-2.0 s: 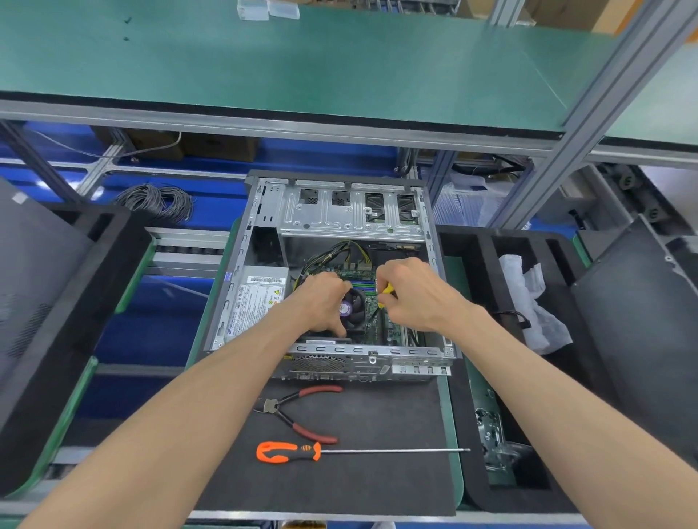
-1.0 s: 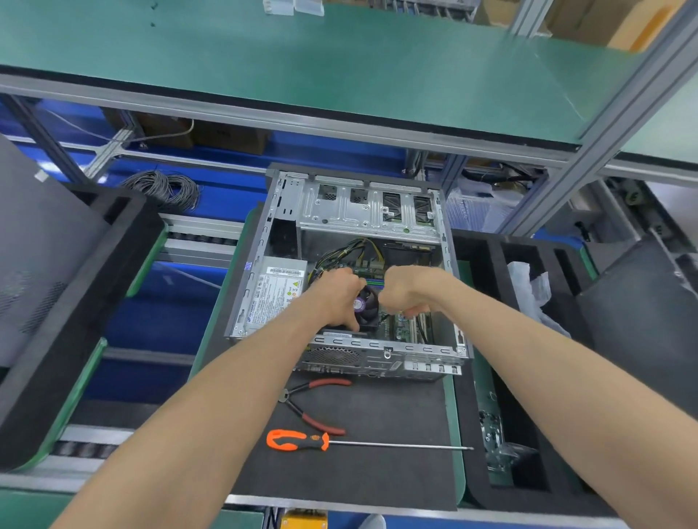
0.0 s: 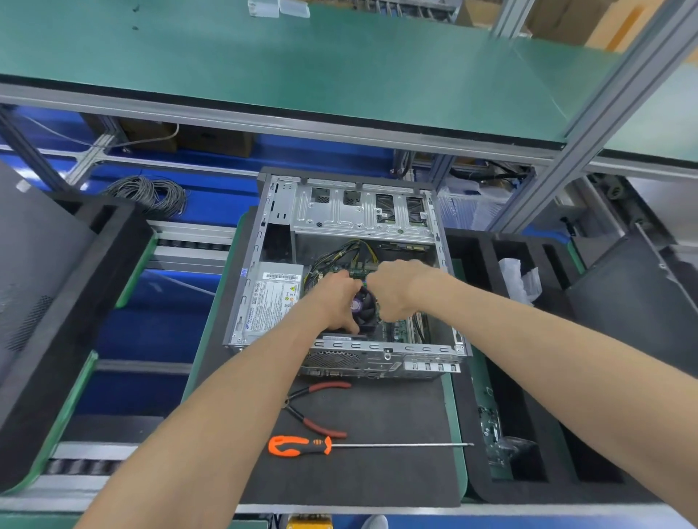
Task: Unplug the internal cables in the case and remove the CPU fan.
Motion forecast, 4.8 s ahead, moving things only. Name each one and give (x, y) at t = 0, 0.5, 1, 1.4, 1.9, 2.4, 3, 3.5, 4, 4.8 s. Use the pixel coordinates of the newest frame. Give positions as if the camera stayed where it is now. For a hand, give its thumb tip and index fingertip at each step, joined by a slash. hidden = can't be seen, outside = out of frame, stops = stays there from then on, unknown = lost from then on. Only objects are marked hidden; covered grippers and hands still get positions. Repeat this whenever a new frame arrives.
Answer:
yellow-handled screwdriver: hidden (366, 282) hidden hidden hidden hidden hidden (394, 286) (344, 282) (336, 290)
left hand: (359, 332)/(353, 298) (360, 327)/(353, 295) (359, 330)/(351, 296) (358, 329)/(350, 296) (357, 326)/(347, 300) (358, 329)/(347, 301) (329, 268)/(341, 266) (334, 278)/(339, 278) (328, 278)/(322, 271) (316, 277)/(320, 274)
right hand: (386, 303)/(388, 301) (385, 295)/(380, 290) (387, 287)/(392, 287) (371, 298)/(392, 290) (382, 294)/(384, 299) (385, 299)/(384, 301) (399, 299)/(388, 308) (400, 288)/(387, 290) (347, 288)/(339, 285) (336, 294)/(335, 290)

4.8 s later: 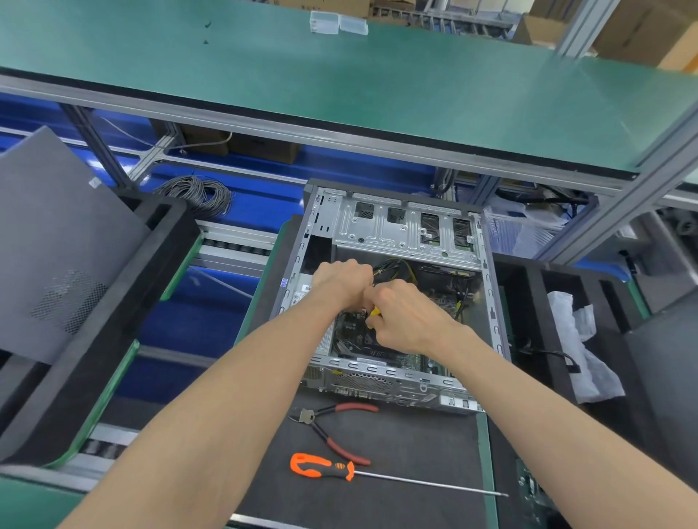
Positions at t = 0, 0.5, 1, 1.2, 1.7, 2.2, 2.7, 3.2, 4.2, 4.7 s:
right hand: (374, 315)/(374, 311) (370, 309)/(374, 306) (383, 319)/(365, 319) (352, 307)/(365, 298) (361, 316)/(360, 313) (385, 322)/(374, 322) (366, 324)/(358, 323) (350, 310)/(354, 308) (358, 312)/(367, 314) (358, 309)/(363, 313)

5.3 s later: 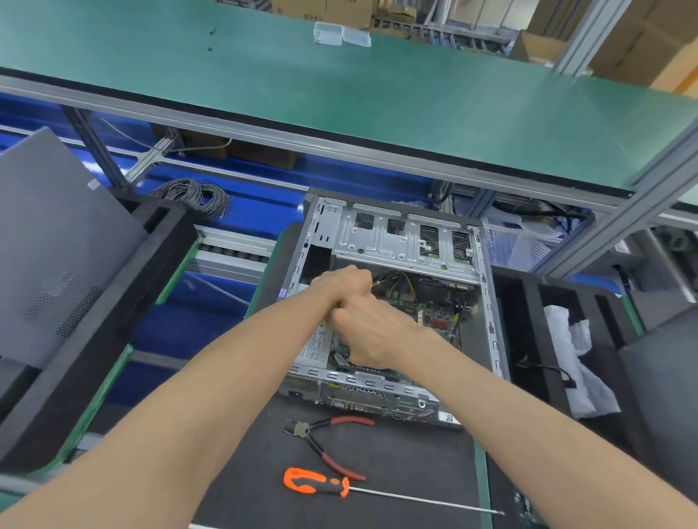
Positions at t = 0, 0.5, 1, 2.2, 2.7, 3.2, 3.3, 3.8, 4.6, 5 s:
black CPU fan with heatsink: hidden hidden hidden (374, 341) (374, 341) (374, 341) (374, 341) (429, 342) (470, 328) (484, 316)
yellow-handled screwdriver: hidden hidden hidden hidden hidden (373, 313) (386, 310) (452, 321) (459, 312) (450, 310)
right hand: (362, 332)/(353, 337) (362, 327)/(362, 328) (343, 322)/(356, 313) (357, 319)/(369, 319) (357, 321)/(358, 311) (374, 315)/(374, 315) (387, 315)/(388, 312) (449, 321)/(456, 321) (460, 312)/(471, 311) (412, 334)/(436, 288)

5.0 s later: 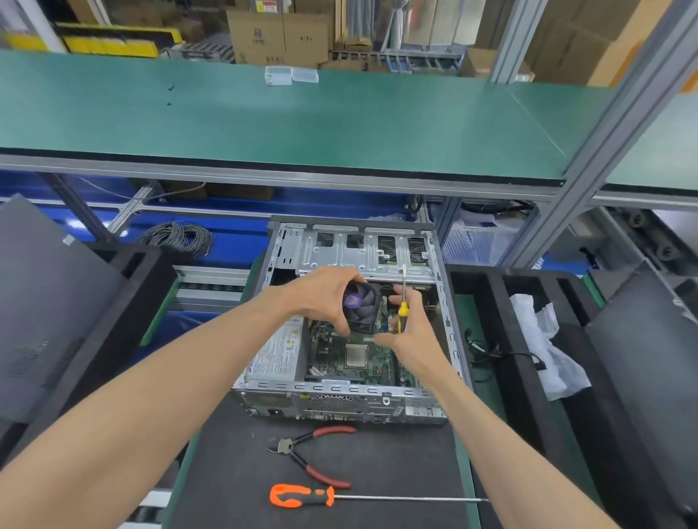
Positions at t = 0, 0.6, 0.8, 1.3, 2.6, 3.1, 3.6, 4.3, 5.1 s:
black CPU fan with heatsink: (356, 302) (367, 293) (374, 287) (372, 285) (391, 284) (399, 286) stops
left hand: (351, 335)/(362, 285) (358, 333)/(366, 273) (328, 317)/(332, 312) (313, 322)/(311, 324) (312, 326)/(311, 325) (315, 328)/(316, 327) (319, 331)/(309, 332) (314, 337)/(307, 338) (317, 333)/(307, 337)
right hand: (372, 337)/(389, 292) (359, 334)/(385, 298) (361, 332)/(387, 298) (361, 334)/(388, 299) (362, 335)/(391, 302) stops

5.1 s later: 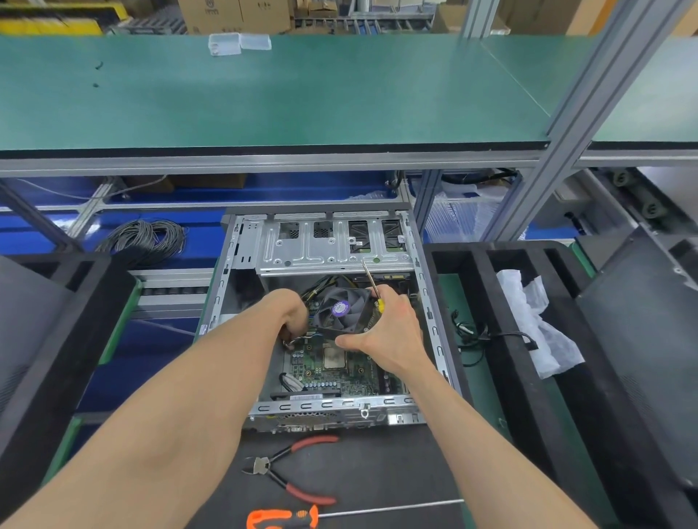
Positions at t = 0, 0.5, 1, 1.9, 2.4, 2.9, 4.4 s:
black CPU fan with heatsink: (340, 310) (341, 310) (342, 311) (343, 310) (344, 308) (345, 307) (500, 307)
yellow-handled screwdriver: (380, 303) (380, 304) (381, 304) (381, 304) (382, 302) (382, 302) (539, 324)
left hand: (290, 334)/(280, 341) (290, 333)/(277, 338) (291, 332)/(279, 336) (287, 330)/(277, 336) (295, 333)/(282, 338) (292, 330)/(288, 343) (475, 317)/(471, 252)
right hand: (334, 339)/(364, 300) (334, 339)/(366, 303) (333, 339)/(365, 301) (333, 339)/(365, 301) (334, 337)/(368, 299) (335, 336)/(367, 294) (465, 327)/(501, 292)

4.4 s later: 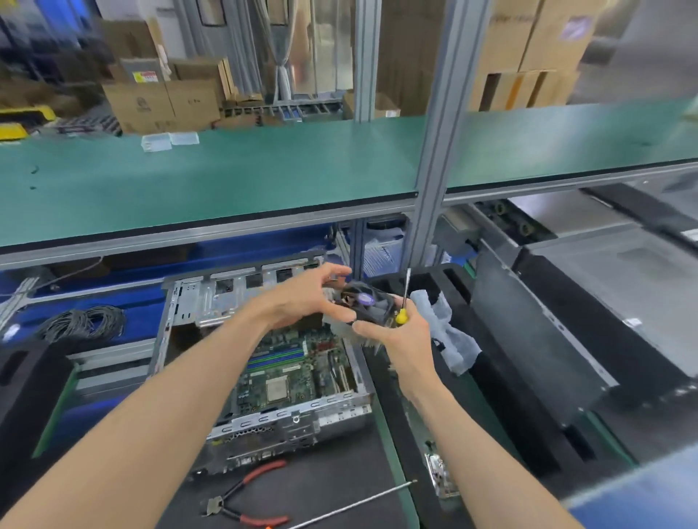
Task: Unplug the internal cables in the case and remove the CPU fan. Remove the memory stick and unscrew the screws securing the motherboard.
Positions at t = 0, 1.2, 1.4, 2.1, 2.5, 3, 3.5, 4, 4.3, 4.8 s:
black CPU fan with heatsink: (363, 304) (423, 382) (430, 390) (421, 384) (416, 380) stops
yellow-handled screwdriver: (402, 315) (483, 356) (482, 361) (360, 311) (302, 342) (298, 352) (296, 357) (292, 363) stops
left hand: (356, 318)/(355, 275) (417, 394)/(415, 360) (425, 398)/(418, 363) (325, 306)/(328, 302) (240, 359)/(246, 359) (232, 362)/(239, 364) (232, 365)/(235, 369) (260, 394)/(267, 372) (259, 400)/(275, 375) (261, 403)/(274, 376)
right hand: (352, 327)/(378, 299) (472, 371)/(465, 341) (472, 375)/(463, 343) (358, 322)/(345, 301) (302, 346)/(294, 338) (299, 355)/(293, 346) (307, 360)/(301, 351) (287, 396)/(297, 354) (288, 406)/(296, 360) (284, 401)/(295, 359)

